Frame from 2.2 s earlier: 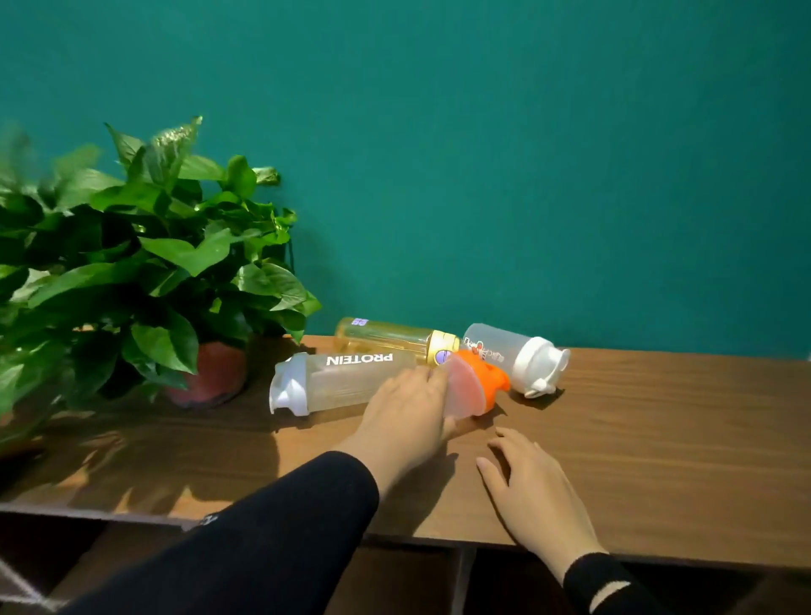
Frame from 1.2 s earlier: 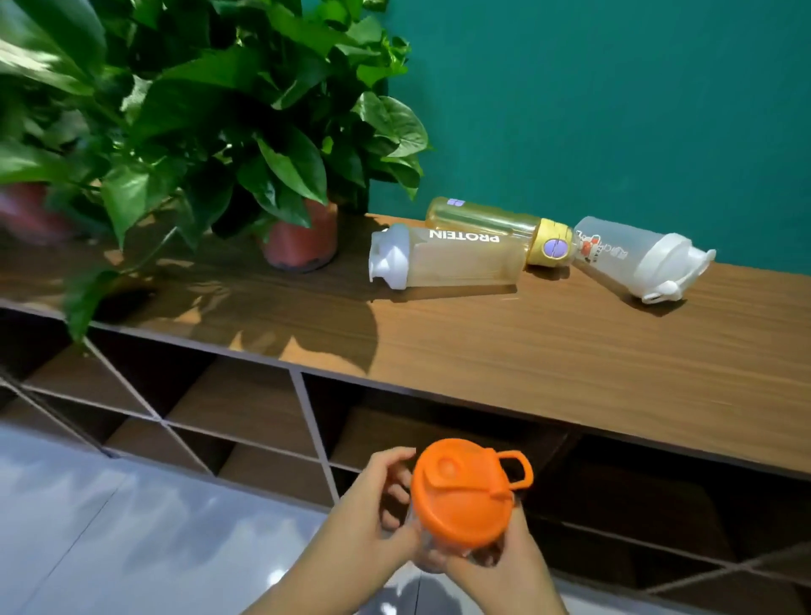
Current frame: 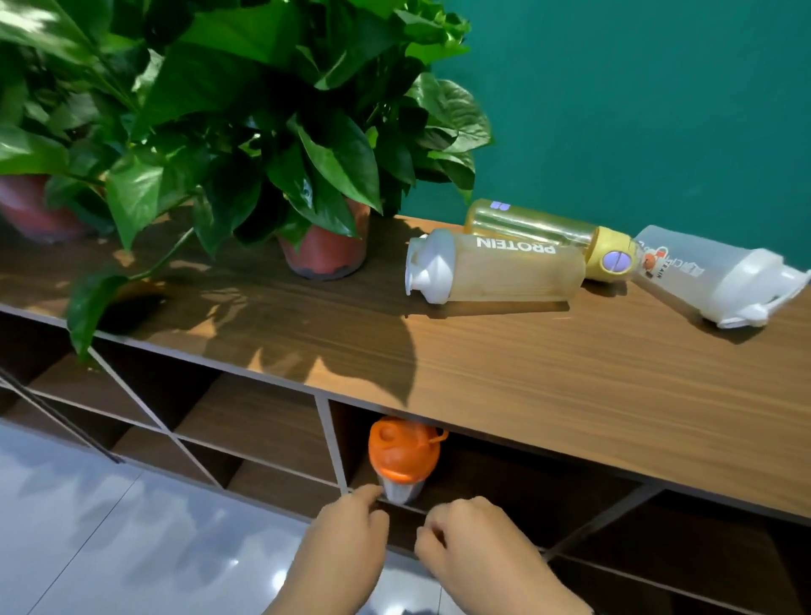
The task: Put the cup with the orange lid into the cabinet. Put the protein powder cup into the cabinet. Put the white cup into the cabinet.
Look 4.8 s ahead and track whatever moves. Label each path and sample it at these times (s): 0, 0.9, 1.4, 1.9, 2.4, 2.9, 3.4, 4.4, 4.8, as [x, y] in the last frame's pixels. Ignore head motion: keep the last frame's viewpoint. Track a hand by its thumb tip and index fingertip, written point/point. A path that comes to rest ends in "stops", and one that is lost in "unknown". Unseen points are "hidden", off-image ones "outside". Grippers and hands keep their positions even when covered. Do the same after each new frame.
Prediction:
tall PROTEIN shaker cup: [495, 268] [517, 294] [653, 497] [536, 556] [508, 479] stops
short clear cup with white lid: [713, 276] [713, 276] [713, 276] [713, 276] [713, 276] [713, 276] [713, 276] outside [734, 573]
left hand: [377, 503]/[391, 472] [488, 326]/[501, 254] [536, 449]/[644, 410] outside/[538, 515] [523, 516]/[489, 451] [507, 515]/[485, 459] [620, 360]/[592, 321] outside outside/[746, 559]
right hand: [414, 529]/[419, 547] [659, 316]/[643, 305] [674, 583]/[601, 413] outside/[520, 505] [503, 518]/[527, 488] [521, 550]/[528, 510] [761, 355]/outside outside [708, 600]/[781, 558]

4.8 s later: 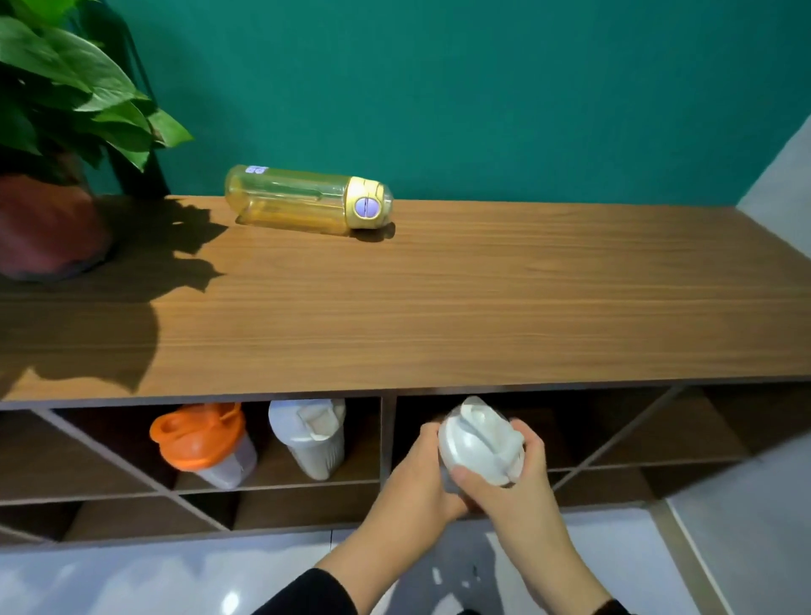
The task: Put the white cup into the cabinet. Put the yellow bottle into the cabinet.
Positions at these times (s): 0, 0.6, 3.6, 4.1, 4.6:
short clear cup with white lid: [480, 446] [439, 424] stops
yellow transparent bottle: [309, 199] [309, 199] [558, 418] [544, 417] [541, 413]
left hand: [490, 497]/[473, 433] [430, 468]/[431, 474] [541, 449]/[559, 439] unknown
right hand: [447, 475]/[503, 423] [424, 456]/[456, 404] [531, 452]/[545, 425] [534, 446]/[558, 419] [557, 438]/[558, 413]

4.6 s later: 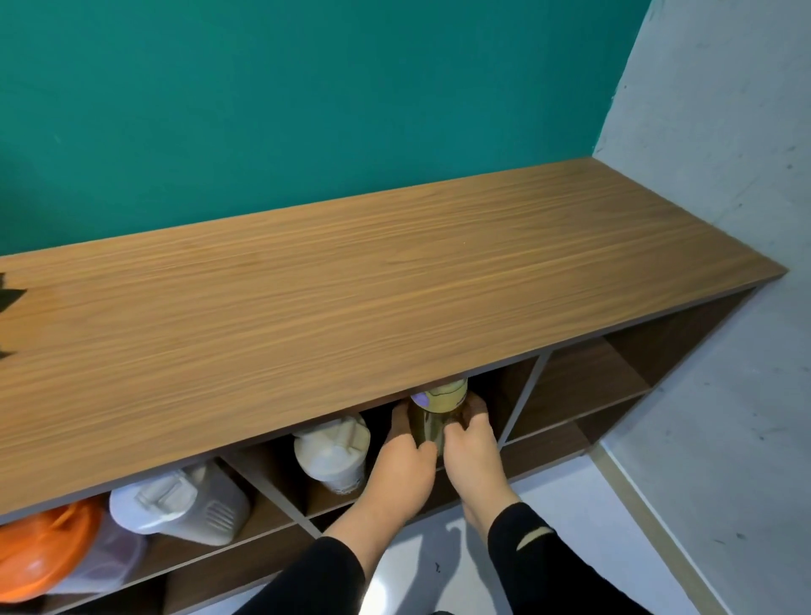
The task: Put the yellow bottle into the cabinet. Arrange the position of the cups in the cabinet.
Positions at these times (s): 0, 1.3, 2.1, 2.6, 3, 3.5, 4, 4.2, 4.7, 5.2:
shaker cup with orange lid: [63, 552] [63, 552] [63, 552] [63, 552] [63, 552] [63, 552] [63, 552] [55, 552] [63, 542] [40, 549]
tall PROTEIN shaker cup: [181, 505] [181, 505] [181, 505] [181, 505] [181, 505] [194, 492] stops
left hand: [421, 447]/[409, 411] [404, 485]/[401, 460] [336, 493]/[320, 455] [316, 502]/[331, 490] [153, 582]/[158, 554] [172, 550]/[168, 530] [76, 614]/[45, 610] [60, 587]/[6, 577] [40, 600]/[2, 577] [75, 584]/[101, 569]
right hand: [454, 431]/[456, 402] [449, 454]/[446, 457] [386, 461]/[378, 419] [388, 474]/[379, 494] [212, 552]/[228, 494] [214, 524]/[228, 508] [135, 586]/[147, 537] [85, 597]/[99, 520] [107, 551]/[126, 497] [84, 570]/[97, 557]

